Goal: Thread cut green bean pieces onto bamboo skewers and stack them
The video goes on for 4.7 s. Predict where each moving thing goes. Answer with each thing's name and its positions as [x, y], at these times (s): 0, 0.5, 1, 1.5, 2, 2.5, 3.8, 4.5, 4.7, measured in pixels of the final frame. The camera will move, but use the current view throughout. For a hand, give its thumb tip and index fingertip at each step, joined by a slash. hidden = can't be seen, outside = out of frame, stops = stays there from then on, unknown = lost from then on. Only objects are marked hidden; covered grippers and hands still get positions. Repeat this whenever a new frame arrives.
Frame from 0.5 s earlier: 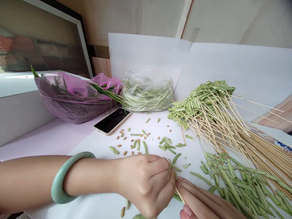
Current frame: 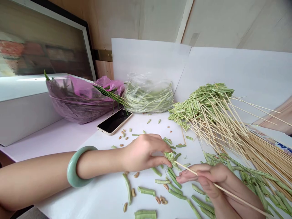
bamboo skewer with green bean pieces: [214, 185] [202, 194] [223, 183] [225, 171] [221, 172] stops
slender curved green bean piece: [128, 187] [128, 187] [128, 187] [128, 187] [128, 187] [128, 187] [128, 187] [130, 192] [146, 182]
left hand: [175, 169]/[173, 159] [173, 176]/[172, 176] [164, 141]/[170, 138] [157, 148]/[167, 123] [162, 167]/[171, 128] [163, 164]/[175, 132] [154, 131]/[156, 117] [121, 185]/[127, 186] [142, 178]/[142, 180]

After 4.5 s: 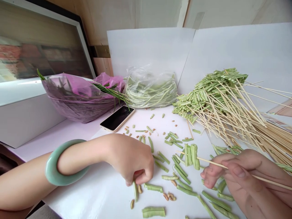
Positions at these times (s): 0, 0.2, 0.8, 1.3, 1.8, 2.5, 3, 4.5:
bamboo skewer with green bean pieces: [235, 170] [236, 170] [239, 168] [235, 170] [234, 174] [235, 183] [247, 169] [240, 168]
slender curved green bean piece: [136, 190] [151, 180] [170, 139] [172, 144] [173, 147] [174, 156] [189, 167] [185, 160]
left hand: [126, 182]/[131, 184] [147, 175]/[147, 178] [176, 144]/[175, 144] [180, 148]/[177, 149] [181, 152]/[176, 153] [178, 165]/[176, 163] [168, 140]/[173, 131] [163, 117]/[165, 132]
right hand: [226, 165]/[225, 178] [229, 164]/[227, 176] [225, 162]/[223, 170] [221, 163]/[217, 170] [217, 165]/[215, 175] [210, 172]/[207, 182] [226, 159]/[231, 178] [220, 157]/[221, 173]

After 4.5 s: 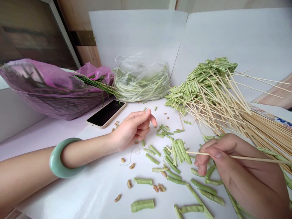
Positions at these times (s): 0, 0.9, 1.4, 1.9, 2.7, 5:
bamboo skewer with green bean pieces: [228, 156] [234, 151] [230, 163] [229, 161] [224, 168] [218, 205]
slender curved green bean piece: [174, 152] [176, 149] [177, 176] hidden hidden hidden
left hand: [152, 110]/[155, 125] [153, 148]/[160, 151] [163, 170]/[165, 175] [160, 190]/[166, 184] [160, 182]/[155, 179] [158, 184]/[156, 180]
right hand: [209, 147]/[209, 162] [221, 143]/[218, 149] [231, 159]/[230, 169] [217, 163]/[213, 179] [200, 172]/[200, 188] unknown

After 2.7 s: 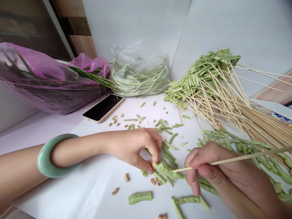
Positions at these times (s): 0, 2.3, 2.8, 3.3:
bamboo skewer with green bean pieces: [224, 161] [215, 197] [232, 126] [233, 137]
short thick green bean piece: [144, 172] hidden [141, 166] [141, 166]
left hand: [157, 175]/[153, 173] [156, 177]/[154, 173] [163, 180]/[162, 160] [167, 133]/[161, 133]

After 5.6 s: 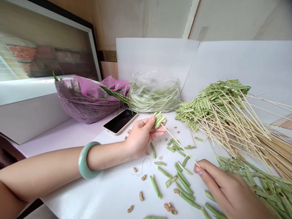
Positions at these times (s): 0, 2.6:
bamboo skewer with green bean pieces: [182, 147] [213, 138]
left hand: [154, 117]/[161, 123] [165, 121]/[163, 131]

